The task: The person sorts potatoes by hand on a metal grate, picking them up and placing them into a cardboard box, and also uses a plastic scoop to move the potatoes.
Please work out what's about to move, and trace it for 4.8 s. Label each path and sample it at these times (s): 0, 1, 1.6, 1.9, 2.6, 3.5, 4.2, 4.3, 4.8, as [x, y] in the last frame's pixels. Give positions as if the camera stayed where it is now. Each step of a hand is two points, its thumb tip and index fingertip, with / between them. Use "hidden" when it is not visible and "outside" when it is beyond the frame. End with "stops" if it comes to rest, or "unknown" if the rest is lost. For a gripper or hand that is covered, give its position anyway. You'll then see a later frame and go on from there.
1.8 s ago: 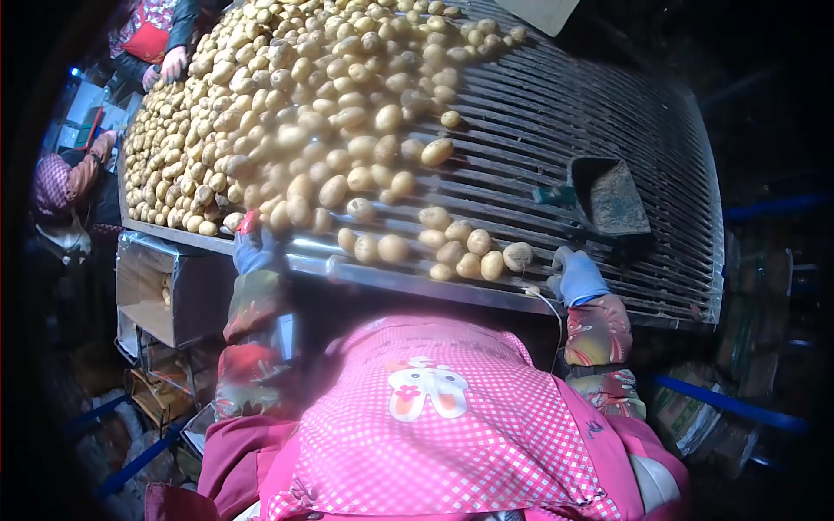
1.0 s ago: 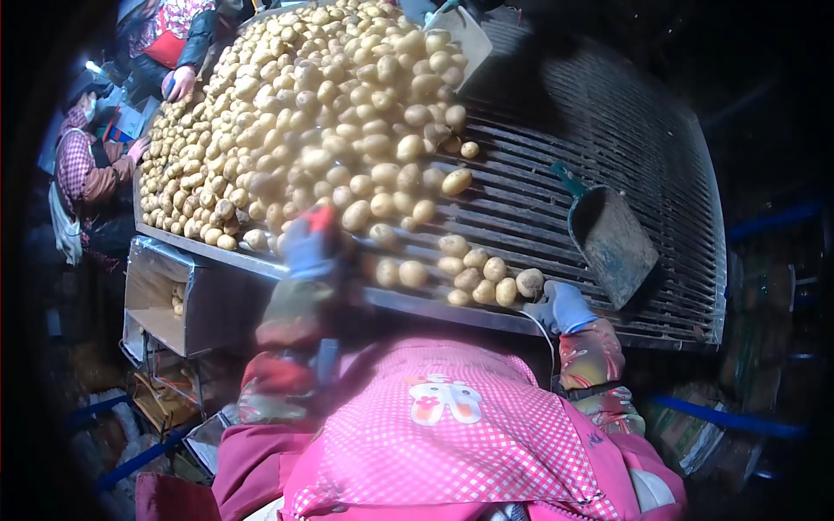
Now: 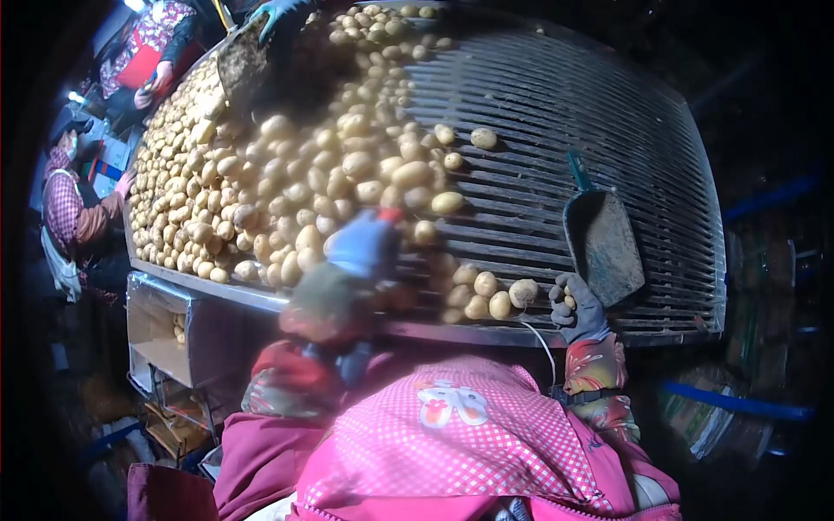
cluster of yellow potatoes: [485, 294] [460, 295] [443, 277] [371, 224] hidden hidden hidden hidden hidden
left hand: [390, 240]/[394, 226] [418, 256]/[432, 251] [425, 315]/[433, 299] [343, 275]/[339, 246] [341, 267]/[334, 236] [328, 239]/[329, 231] [320, 188]/[345, 181] [321, 192]/[342, 187] [330, 197]/[350, 191]
right hand: [573, 278]/[561, 282] [476, 272]/[470, 261] [461, 305]/[463, 257] [385, 193]/[394, 176] [394, 105]/[388, 87] [393, 97]/[398, 99] [368, 113]/[367, 114] [385, 98]/[379, 92] [395, 87]/[386, 82]

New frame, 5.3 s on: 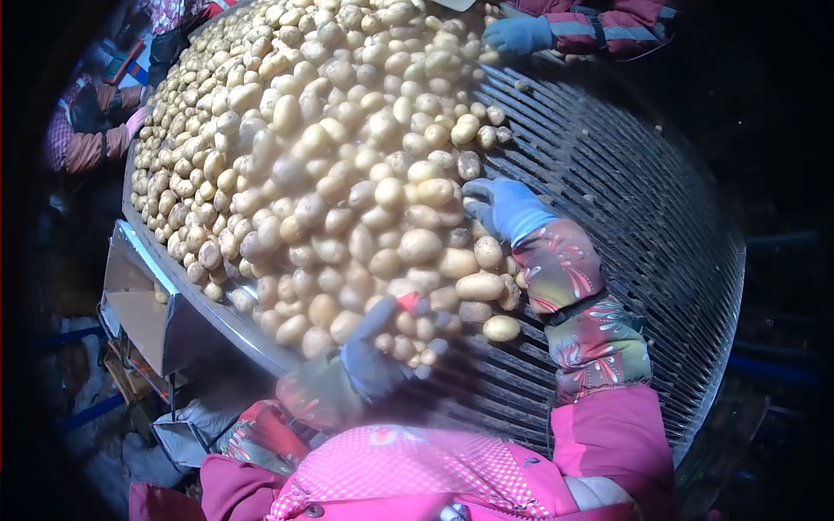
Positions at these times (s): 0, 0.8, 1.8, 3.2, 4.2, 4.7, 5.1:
handful of small potatoes: [410, 337] [419, 343] [415, 346] [266, 446] [164, 452] [93, 353] [99, 312]
left hand: [382, 298]/[421, 302] [390, 297]/[435, 304] [378, 299]/[432, 302] [231, 432]/[242, 424] [155, 454]/[154, 444] [87, 359]/[85, 345] [90, 315]/[96, 307]
right hand: [469, 207]/[469, 192] [457, 264]/[445, 236] [513, 248]/[503, 228] [384, 279]/[335, 283] [162, 327]/[161, 323] [160, 296]/[148, 271] [159, 294]/[148, 269]

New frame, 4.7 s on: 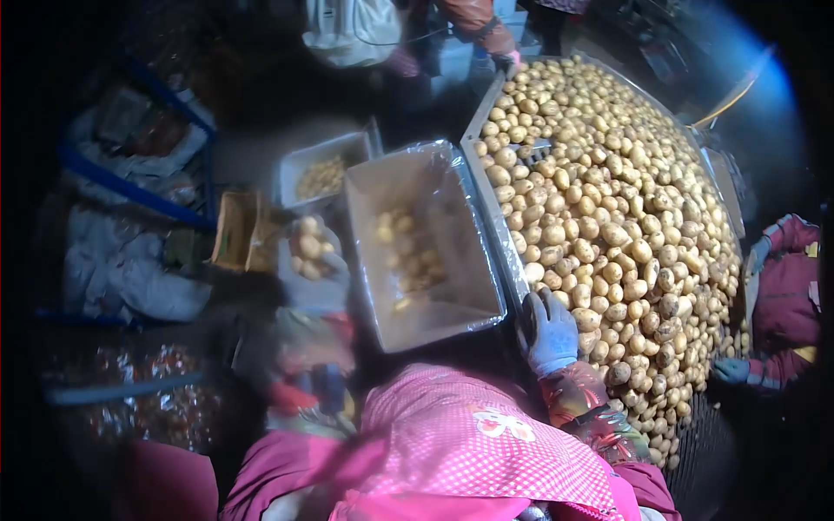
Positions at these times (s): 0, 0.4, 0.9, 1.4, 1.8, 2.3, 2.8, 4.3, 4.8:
handful of small potatoes: [310, 247] [313, 179] hidden hidden hidden hidden hidden hidden hidden
round tan potato: hidden hidden hidden hidden hidden hidden [619, 419] [610, 423] [637, 443]
oblong yellow potato: hidden hidden hidden [652, 453] [652, 453] [652, 453] [652, 453] [651, 455] [676, 455]
left hand: [284, 238]/[300, 222] [298, 168]/[310, 167] [402, 214]/[420, 207] [611, 435]/[638, 432] [675, 365]/[689, 358] [675, 409]/[678, 400] [641, 391]/[633, 403] [630, 408]/[633, 406] [660, 427]/[654, 441]
right hand: [522, 325]/[533, 293] [520, 320]/[531, 290] [534, 332]/[547, 305] [616, 477]/[637, 467] [611, 471]/[632, 461] [619, 469]/[639, 462] [612, 422]/[633, 409] [652, 450]/[658, 450] [679, 453]/[684, 442]

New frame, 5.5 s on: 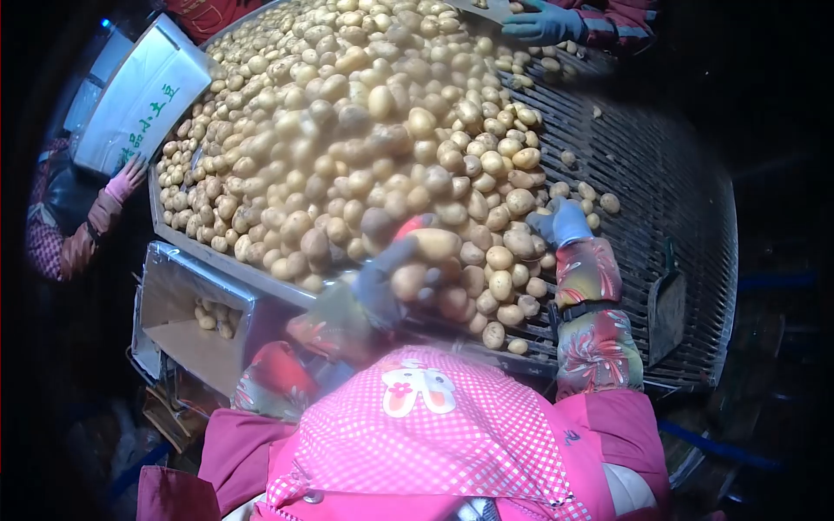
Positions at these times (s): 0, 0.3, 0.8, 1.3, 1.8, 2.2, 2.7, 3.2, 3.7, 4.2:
round tan potato: [409, 281] [392, 289] [374, 291] [259, 306] [181, 350] [176, 364] hidden hidden hidden hidden
oblong yellow potato: [434, 244] [411, 250] [386, 246] [249, 263] [167, 334] hidden hidden hidden hidden hidden
oval yellow potato: [542, 219] [572, 218] [550, 257] [443, 240] [186, 330] hidden hidden hidden hidden hidden
round pale potato: hidden hidden [540, 218] [439, 190] [170, 307] hidden hidden hidden hidden hidden
large oblong potato: hidden hidden hidden hidden hidden hidden hidden hidden [349, 146] [287, 186]
left hand: [403, 229]/[441, 248] [388, 237]/[436, 247] [360, 243]/[397, 246] [225, 275]/[253, 252] [162, 339]/[168, 328] [161, 350]/[167, 351] [170, 376]/[174, 378] [302, 175]/[301, 153] [355, 157]/[355, 123] [268, 162]/[298, 160]
right hand: [530, 218]/[548, 212] [562, 212]/[555, 209] [547, 242]/[530, 216] [436, 191]/[428, 181] [197, 271]/[199, 245] [245, 265]/[245, 264] [415, 203]/[406, 197] [472, 254]/[478, 239] [483, 251]/[483, 234] [482, 249]/[485, 236]

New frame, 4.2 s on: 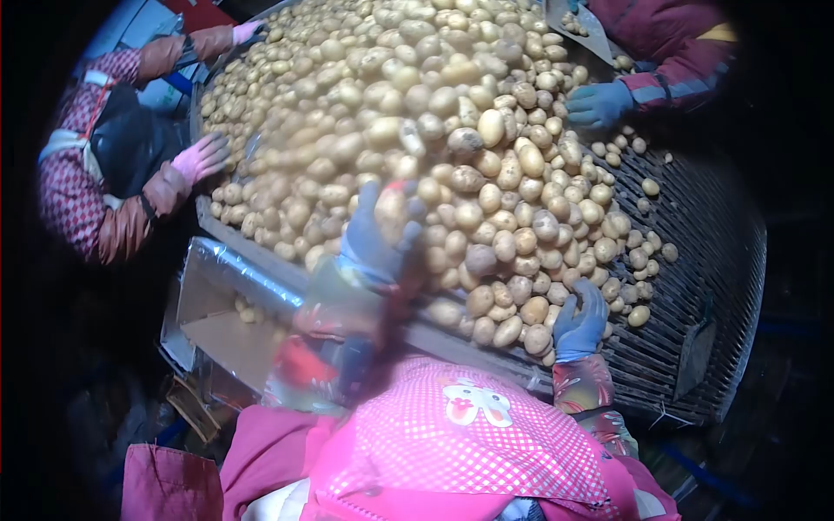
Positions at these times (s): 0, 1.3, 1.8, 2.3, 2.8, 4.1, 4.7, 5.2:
large oblong potato: [392, 212] [281, 264] hidden hidden hidden hidden hidden hidden
pale brownish potato: hidden hidden hidden hidden hidden [440, 237] [260, 257] hidden
left hand: [372, 183]/[403, 182] [253, 258]/[272, 242] [211, 298]/[210, 293] [387, 266]/[381, 229] [199, 401]/[200, 406] [415, 229]/[438, 209] [278, 261]/[273, 242] [327, 190]/[317, 160]

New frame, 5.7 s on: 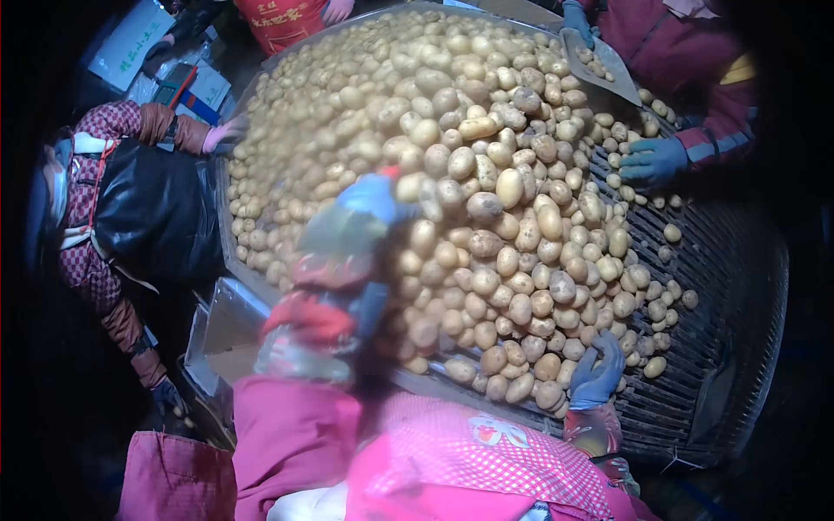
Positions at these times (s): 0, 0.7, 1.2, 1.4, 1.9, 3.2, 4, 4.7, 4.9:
pair of pale potatoes: [414, 190] [215, 397] hidden hidden hidden hidden hidden hidden hidden
round tan potato: hidden hidden hidden hidden [479, 200] [429, 292] [413, 321] [280, 357] hidden
oval pale potato: hidden hidden hidden hidden hidden [501, 191] [460, 206] [257, 354] hidden
left hand: [419, 208]/[397, 169] [212, 396]/[220, 390] [216, 361]/[216, 349] [295, 277]/[286, 261] [500, 208]/[488, 188] [451, 298]/[448, 272] [389, 279]/[426, 260] [245, 355]/[250, 345] [232, 371]/[241, 362]
right hand: [593, 346]/[596, 340] [595, 345]/[601, 334] [597, 340]/[597, 336] [593, 348]/[597, 342] [597, 347]/[600, 339] [485, 206]/[500, 167] [444, 224]/[457, 188] [561, 279]/[555, 272] [551, 281]/[551, 272]

